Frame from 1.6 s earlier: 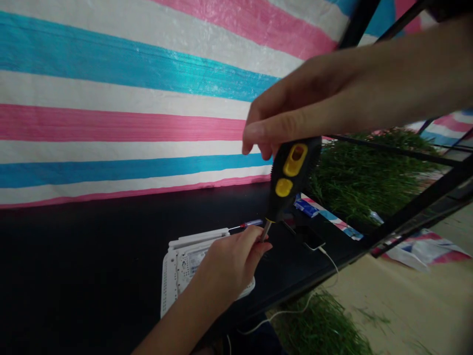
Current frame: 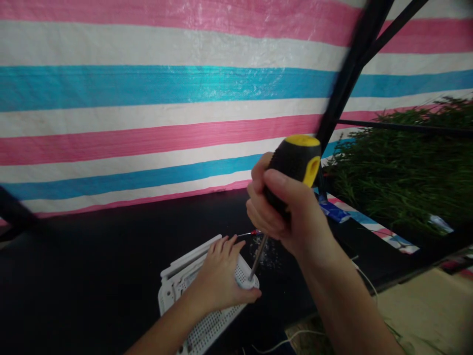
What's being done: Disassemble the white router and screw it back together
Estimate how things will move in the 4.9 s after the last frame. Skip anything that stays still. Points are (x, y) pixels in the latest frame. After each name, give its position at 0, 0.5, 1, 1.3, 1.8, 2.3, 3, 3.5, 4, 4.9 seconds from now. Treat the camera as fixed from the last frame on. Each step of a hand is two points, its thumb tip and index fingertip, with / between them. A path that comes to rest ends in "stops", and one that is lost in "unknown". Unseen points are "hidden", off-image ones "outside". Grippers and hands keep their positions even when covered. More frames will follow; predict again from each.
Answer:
white router: (203, 294) (209, 293) (210, 292) (210, 293) (210, 290) (210, 289) (209, 290) (212, 288) (209, 280) (216, 277)
large black and yellow screwdriver: (273, 212) (274, 207) (259, 211) (265, 210) (271, 211) (277, 198) (268, 206) (275, 207) (263, 207) (285, 211)
left hand: (259, 297)/(243, 243) (258, 302)/(255, 247) (259, 298)/(257, 248) (260, 302)/(256, 245) (260, 303)/(254, 246) (261, 304)/(252, 248) (261, 303)/(254, 248) (264, 287)/(261, 249) (253, 278)/(257, 282) (259, 274)/(264, 263)
right hand: (251, 167)/(264, 190) (263, 200)/(249, 222) (271, 209)/(246, 215) (256, 218)/(259, 203) (258, 212)/(261, 203) (272, 182)/(256, 196) (265, 197)/(252, 212) (271, 213)/(258, 228) unknown

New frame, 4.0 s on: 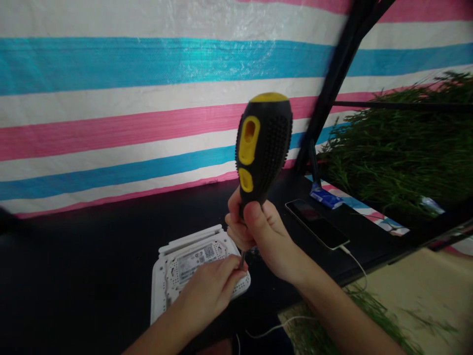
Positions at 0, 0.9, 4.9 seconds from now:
large black and yellow screwdriver: (252, 197) (258, 200) (226, 221)
left hand: (241, 270)/(245, 274) (245, 266)/(252, 255) (202, 319)/(195, 247)

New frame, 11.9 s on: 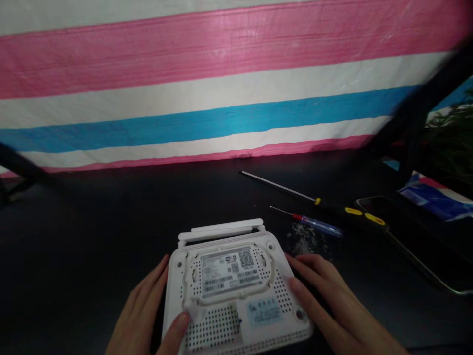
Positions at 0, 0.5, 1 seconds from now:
white router: (233, 291) (230, 261) (222, 252)
right hand: (296, 292)/(279, 258) (278, 248)/(278, 227) (327, 202)/(306, 181)

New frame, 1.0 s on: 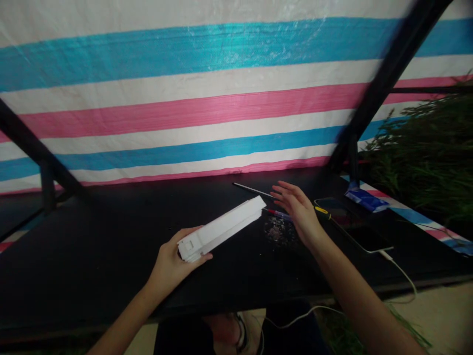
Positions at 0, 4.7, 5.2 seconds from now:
white router: (220, 230) (224, 239) (223, 238)
left hand: (208, 252)/(201, 231) (197, 232)/(198, 221) (197, 232)/(198, 219)

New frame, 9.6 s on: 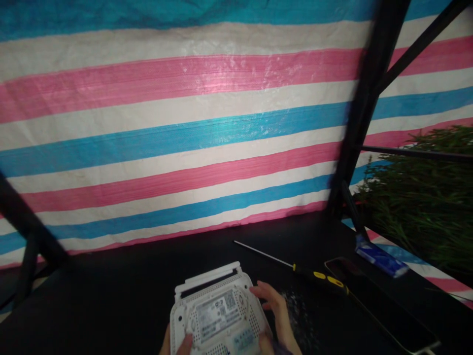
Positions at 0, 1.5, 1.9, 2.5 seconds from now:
white router: (218, 318) (224, 335) stops
small blue and red screwdriver: (279, 348) hidden (276, 353) (272, 270)

